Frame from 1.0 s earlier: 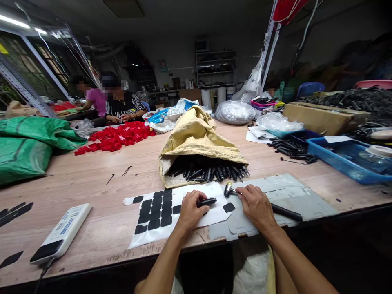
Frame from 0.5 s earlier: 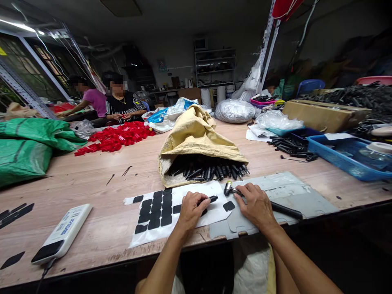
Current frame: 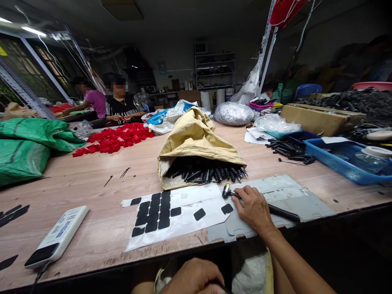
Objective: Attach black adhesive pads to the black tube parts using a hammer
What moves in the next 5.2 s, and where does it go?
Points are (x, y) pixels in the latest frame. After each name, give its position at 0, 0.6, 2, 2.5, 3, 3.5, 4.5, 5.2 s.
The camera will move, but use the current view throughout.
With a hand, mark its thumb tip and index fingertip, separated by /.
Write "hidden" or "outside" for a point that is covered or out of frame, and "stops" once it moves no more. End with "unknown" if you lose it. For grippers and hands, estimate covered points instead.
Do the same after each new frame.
small mallet with black handle: (262, 205) (261, 204) (262, 204) (248, 224) (257, 221) (262, 205) stops
left hand: (224, 290)/(227, 289) (215, 251)/(204, 190) (212, 209)/(211, 205) (211, 209)/(210, 208) (211, 209)/(211, 206) (211, 207)/(211, 205) (209, 202)/(211, 209) outside/(226, 288)
right hand: (235, 196)/(235, 192) (235, 196)/(235, 193) (239, 194)/(235, 192) (225, 208)/(216, 200) (232, 203)/(224, 196) (238, 194)/(234, 191) stops

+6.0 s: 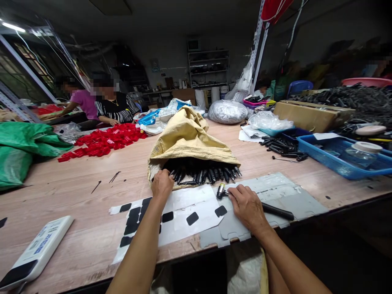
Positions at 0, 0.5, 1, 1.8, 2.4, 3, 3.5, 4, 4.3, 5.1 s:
small mallet with black handle: (256, 204) (256, 205) (243, 218) (249, 223) (244, 222) (247, 224) (258, 220) (267, 216) stops
left hand: (172, 175)/(172, 175) (203, 211)/(204, 206) (205, 214)/(204, 206) (199, 213)/(203, 206) (200, 214)/(203, 207) (201, 213)/(203, 207) (202, 212)/(203, 207) (200, 204)/(203, 208) (200, 205)/(203, 209) (197, 201)/(199, 216)
right hand: (232, 195)/(229, 192) (232, 194)/(229, 191) (219, 203)/(211, 194) (225, 200)/(218, 194) (220, 201)/(213, 193) (222, 204)/(214, 195) (232, 200)/(225, 193) (225, 202)/(221, 195) (207, 210)/(208, 208) (224, 196)/(223, 191)

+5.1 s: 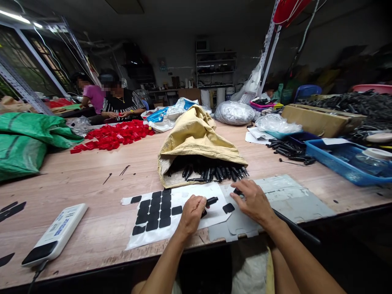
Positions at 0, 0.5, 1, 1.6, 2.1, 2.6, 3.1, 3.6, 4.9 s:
black tube part: (209, 202) (207, 197) (198, 192) (196, 193) (195, 193) (198, 196) (199, 196) (202, 197) (206, 199)
left hand: (206, 197)/(208, 212) (204, 195)/(204, 209) (200, 194)/(201, 196) (196, 191)/(199, 193) (197, 192)/(199, 192) (198, 192)/(201, 194) (200, 194)/(202, 192) (203, 198)/(205, 195) (207, 202)/(211, 199)
right hand: (232, 194)/(231, 189) (239, 191)/(238, 186) (239, 192)/(238, 186) (239, 192)/(238, 186) (239, 192)/(238, 186) (239, 192)/(238, 186) (239, 191)/(239, 184) stops

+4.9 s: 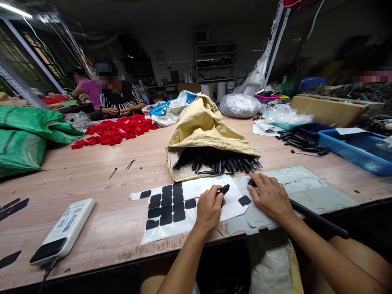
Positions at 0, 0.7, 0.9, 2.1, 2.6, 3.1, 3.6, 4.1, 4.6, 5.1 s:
small mallet with black handle: (295, 205) (296, 205) (297, 205) (299, 206) (299, 205) (300, 206) (284, 202) (276, 226) (287, 217) (291, 201)
left hand: (222, 194)/(226, 191) (222, 193)/(226, 191) (221, 191)/(227, 191) (242, 231)/(242, 229) (196, 164)/(194, 166) (226, 194)/(226, 193) (227, 204)/(228, 199) (227, 204)/(229, 202) (227, 199)/(228, 198) (219, 187)/(222, 202)
right hand: (253, 185)/(252, 174) (253, 185)/(252, 174) (253, 185)/(252, 174) (253, 185)/(252, 174) (252, 185)/(252, 174) (258, 186)/(259, 175) (266, 192)/(270, 193) (255, 211)/(239, 196) (265, 201)/(251, 186) (268, 189)/(259, 183)

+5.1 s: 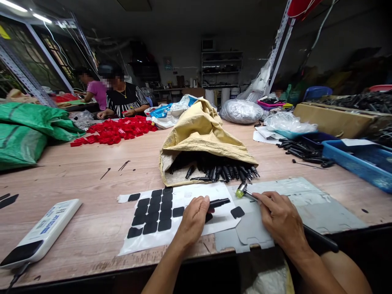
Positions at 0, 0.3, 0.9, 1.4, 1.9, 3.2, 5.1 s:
small mallet with black handle: (287, 217) (287, 219) (287, 220) (286, 219) (287, 219) (273, 241) (282, 213)
black tube part: (190, 172) (190, 172) (190, 172) (200, 180) (212, 191) (215, 209) hidden
right hand: (263, 202)/(254, 194) (259, 202)/(254, 194) (261, 202)/(255, 194) (260, 202)/(255, 194) (260, 202)/(256, 194) (248, 217)/(235, 202) (257, 202)/(251, 196)

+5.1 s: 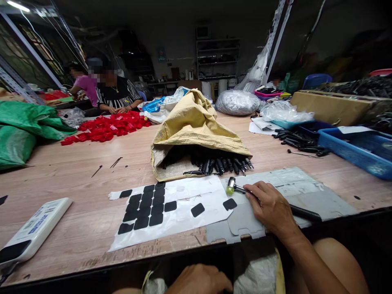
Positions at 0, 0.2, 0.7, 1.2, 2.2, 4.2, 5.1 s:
small mallet with black handle: (274, 203) (275, 202) (275, 202) (275, 202) (263, 229) (272, 205) (274, 207)
black tube part: (194, 173) (194, 173) (194, 173) (210, 203) (209, 203) hidden hidden
yellow woven sack of black tubes: (197, 136) (197, 136) (197, 136) (197, 136) (197, 136) (197, 136) (214, 127)
left hand: outside (204, 177)/(208, 179) (197, 178)/(195, 176) (213, 207)/(213, 202) (211, 208)/(213, 203) (234, 287)/(237, 293) (199, 109)/(203, 110)
right hand: (250, 193)/(244, 188) (250, 193)/(245, 188) (250, 193)/(245, 188) (249, 192)/(245, 188) (241, 210)/(228, 197) (246, 195)/(241, 188) (246, 195)/(241, 188)

